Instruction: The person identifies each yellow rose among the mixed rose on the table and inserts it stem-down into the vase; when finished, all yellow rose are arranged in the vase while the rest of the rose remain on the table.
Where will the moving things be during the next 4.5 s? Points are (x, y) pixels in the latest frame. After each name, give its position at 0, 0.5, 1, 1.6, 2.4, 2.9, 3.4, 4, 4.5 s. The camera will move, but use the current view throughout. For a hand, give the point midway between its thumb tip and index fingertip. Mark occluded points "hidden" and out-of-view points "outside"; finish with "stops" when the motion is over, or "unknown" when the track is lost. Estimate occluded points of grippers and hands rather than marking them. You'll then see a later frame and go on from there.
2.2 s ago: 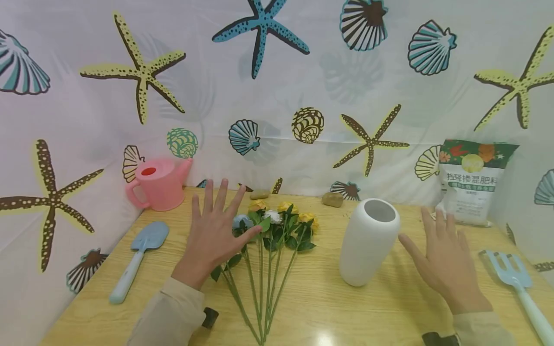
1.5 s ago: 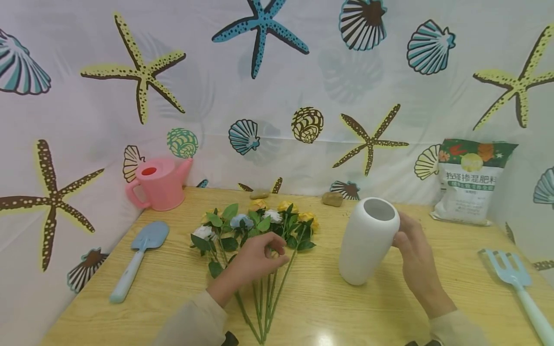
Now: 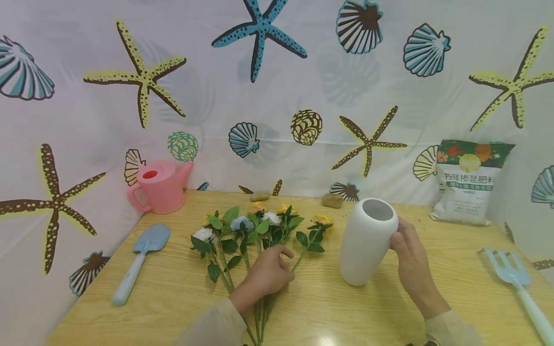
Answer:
yellow rose: (303, 255) (300, 213) (293, 164) (321, 157) (346, 172) (364, 179) (374, 189) (383, 196) (383, 196)
left hand: (285, 260) (294, 223) (302, 177) (330, 171) (348, 185) (351, 190) (352, 195) (289, 211) (273, 247)

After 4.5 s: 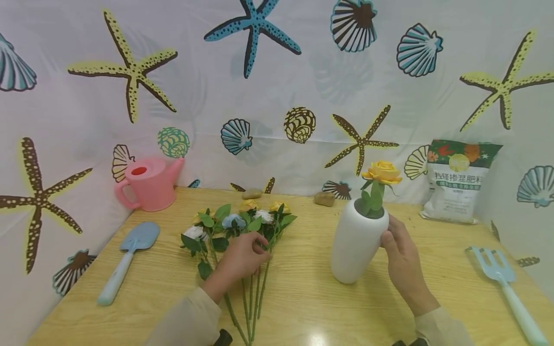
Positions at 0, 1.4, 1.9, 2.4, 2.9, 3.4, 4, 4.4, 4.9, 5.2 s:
yellow rose: (273, 240) (289, 231) (293, 201) (282, 165) (313, 145) (344, 153) (347, 154) (355, 163) (355, 171) (357, 176)
left hand: (265, 245) (281, 238) (289, 208) (292, 177) (319, 163) (341, 181) (341, 162) (346, 177) (349, 181) (348, 187)

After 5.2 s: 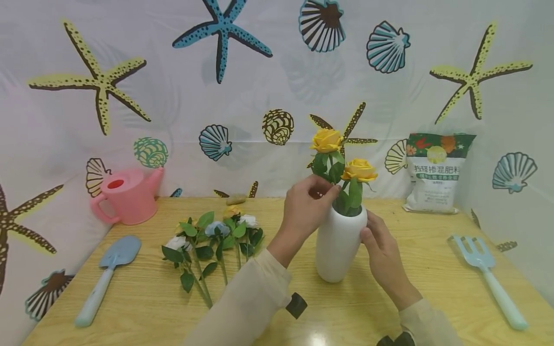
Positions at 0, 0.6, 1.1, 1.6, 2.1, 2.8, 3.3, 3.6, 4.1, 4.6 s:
yellow rose: (237, 240) (237, 240) (237, 240) (237, 240) (237, 240) (237, 240) (237, 247) (236, 242) (252, 212) (276, 154)
left hand: (325, 187) (331, 180) (331, 191) (329, 194) (298, 193) (236, 238) (238, 247) (238, 243) (251, 216) (276, 169)

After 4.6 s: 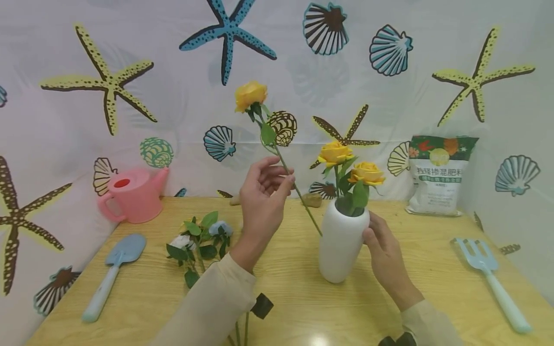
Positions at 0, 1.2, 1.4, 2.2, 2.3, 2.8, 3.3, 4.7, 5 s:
yellow rose: (280, 154) (308, 157) (314, 163) (321, 167) (322, 169) (333, 179) stops
left hand: (280, 169) (309, 173) (316, 182) (310, 172) (312, 172) (319, 191) (299, 189) (206, 264) (207, 262)

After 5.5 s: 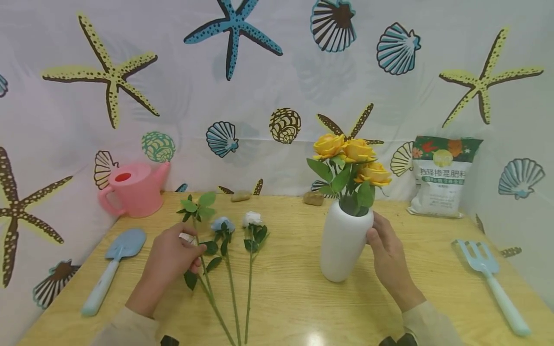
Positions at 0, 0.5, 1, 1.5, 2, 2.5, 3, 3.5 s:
yellow rose: (197, 240) (225, 189) (272, 154) (298, 128) (319, 146) (332, 170) (337, 178) (339, 187)
left hand: (201, 236) (231, 200) (277, 169) (302, 149) (321, 172) (327, 189) (329, 188) (331, 199)

